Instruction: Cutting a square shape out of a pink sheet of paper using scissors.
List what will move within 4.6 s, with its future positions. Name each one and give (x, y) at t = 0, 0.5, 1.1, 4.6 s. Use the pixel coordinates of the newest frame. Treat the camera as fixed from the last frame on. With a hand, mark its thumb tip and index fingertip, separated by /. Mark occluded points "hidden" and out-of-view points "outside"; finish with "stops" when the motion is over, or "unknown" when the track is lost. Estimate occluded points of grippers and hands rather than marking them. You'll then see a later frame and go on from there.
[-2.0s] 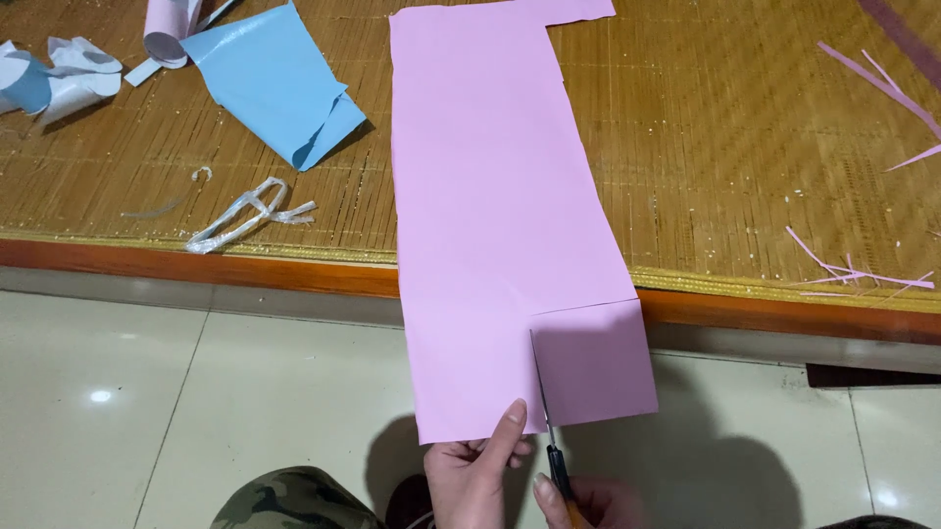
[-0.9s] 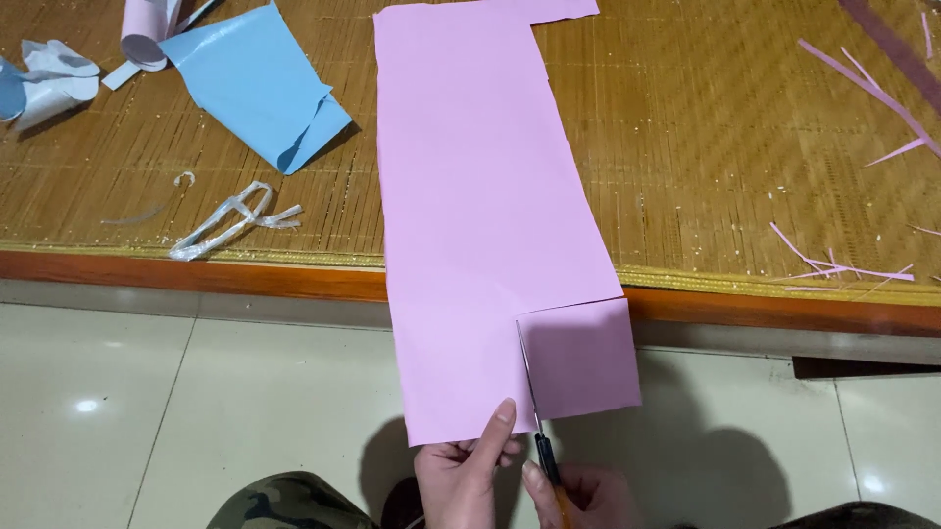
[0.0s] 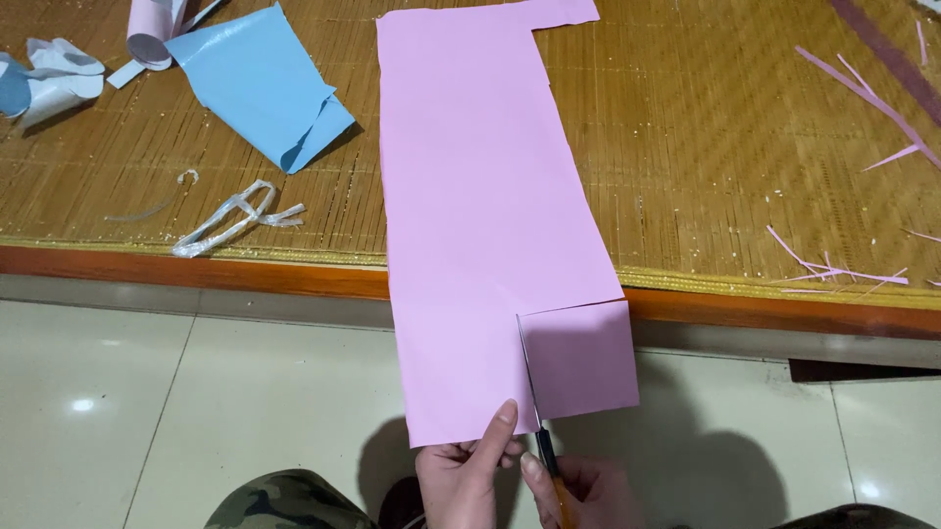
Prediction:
large pink paper sheet: (488, 223) (488, 223) (487, 224) (473, 195)
scissors with orange and black handles: (541, 426) (539, 426) (540, 426) (783, 437)
left hand: (512, 407)/(510, 420) (509, 407)/(511, 422) (509, 405)/(509, 421) (570, 418)/(589, 415)
right hand: (522, 456)/(545, 514) (520, 458)/(542, 515) (520, 459)/(521, 494) (704, 447)/(693, 443)

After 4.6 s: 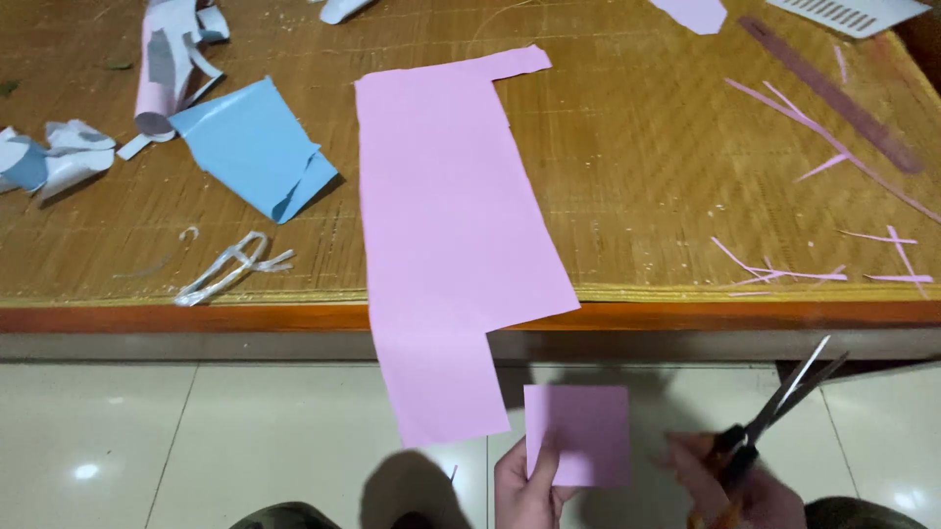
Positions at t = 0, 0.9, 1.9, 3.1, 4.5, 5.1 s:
large pink paper sheet: (448, 228) (462, 215) (453, 138) stops
scissors with orange and black handles: (751, 432) (910, 150) (637, 233) (615, 250) (665, 233) (680, 226)
small pink paper square: (576, 435) (728, 197) (549, 279) (553, 283) (570, 279) (583, 294)
left hand: (555, 431)/(575, 427) (424, 255)/(354, 230) (550, 266)/(558, 267) (576, 279)/(559, 259) (545, 260)/(558, 261) (559, 302)/(558, 274)
right hand: (680, 449)/(671, 446) (795, 199)/(798, 194) (587, 275)/(599, 283) (587, 299)/(596, 301) (614, 284)/(620, 279) (623, 275)/(633, 280)

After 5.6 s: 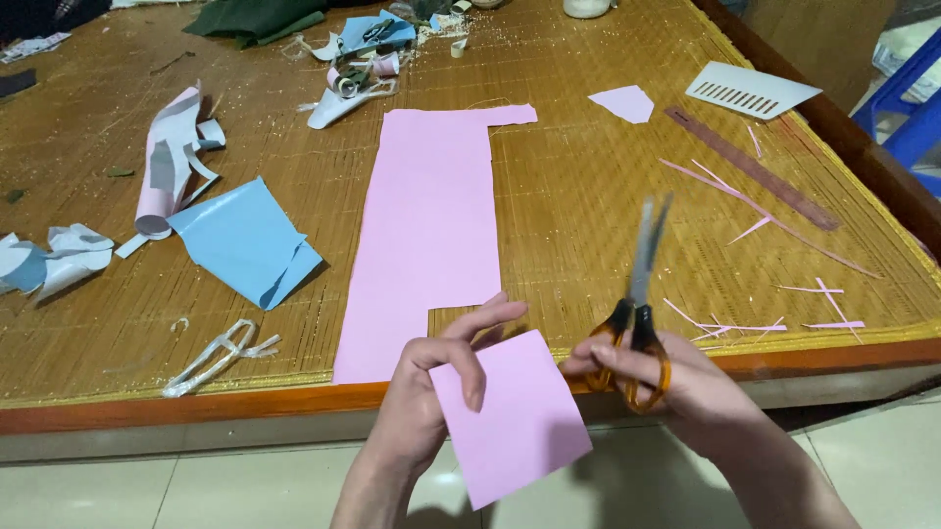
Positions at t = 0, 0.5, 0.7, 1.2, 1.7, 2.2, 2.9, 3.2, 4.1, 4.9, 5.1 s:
scissors with orange and black handles: (637, 301) (619, 314) (635, 310) (636, 310) (641, 288) (637, 299) (565, 349) (628, 309) (643, 299) (609, 314) (589, 329)
small pink paper square: (510, 416) (524, 385) (531, 347) (529, 349) (504, 312) (496, 369) (464, 424) (521, 351) (507, 318) (486, 395) (479, 402)
left hand: (499, 383)/(470, 409) (489, 339)/(497, 289) (478, 320)/(482, 274) (540, 363)/(541, 334) (489, 332)/(491, 285) (485, 377)/(440, 262) (481, 354)/(476, 296) (453, 302)/(504, 318) (468, 316)/(452, 355) (490, 363)/(457, 369) (476, 354)/(448, 377)
right hand: (596, 352)/(580, 353) (574, 386)/(587, 388) (575, 359)/(593, 368) (581, 357)/(588, 365) (591, 331)/(577, 329) (588, 371)/(578, 363) (517, 417)/(533, 413) (568, 363)/(579, 363) (588, 346)/(587, 338) (562, 369)/(548, 364) (540, 391)/(533, 389)

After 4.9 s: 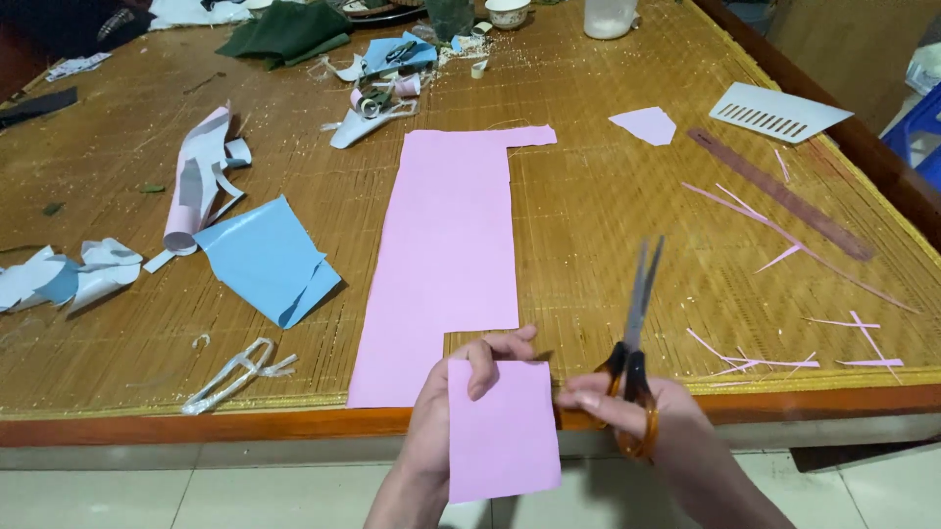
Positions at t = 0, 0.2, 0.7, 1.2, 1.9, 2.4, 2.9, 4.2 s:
scissors with orange and black handles: (631, 345) (609, 360) (659, 337) (648, 337) (654, 340) (655, 347) (601, 391) (583, 405)
small pink paper square: (503, 429) (495, 434) (548, 385) (524, 361) (546, 355) (538, 354) (489, 332) (484, 323)
left hand: (508, 395)/(474, 401) (493, 387)/(465, 409) (491, 345)/(545, 357) (519, 366)/(518, 344) (543, 367)/(476, 285) (560, 393)/(557, 354) (513, 365)/(508, 330) (511, 357)/(500, 322)
right hand: (581, 401)/(567, 395) (558, 424)/(551, 421) (598, 388)/(608, 384) (597, 384)/(596, 385) (591, 381)/(606, 385) (593, 388)/(606, 398) (581, 426)/(620, 451) (562, 432)/(600, 480)

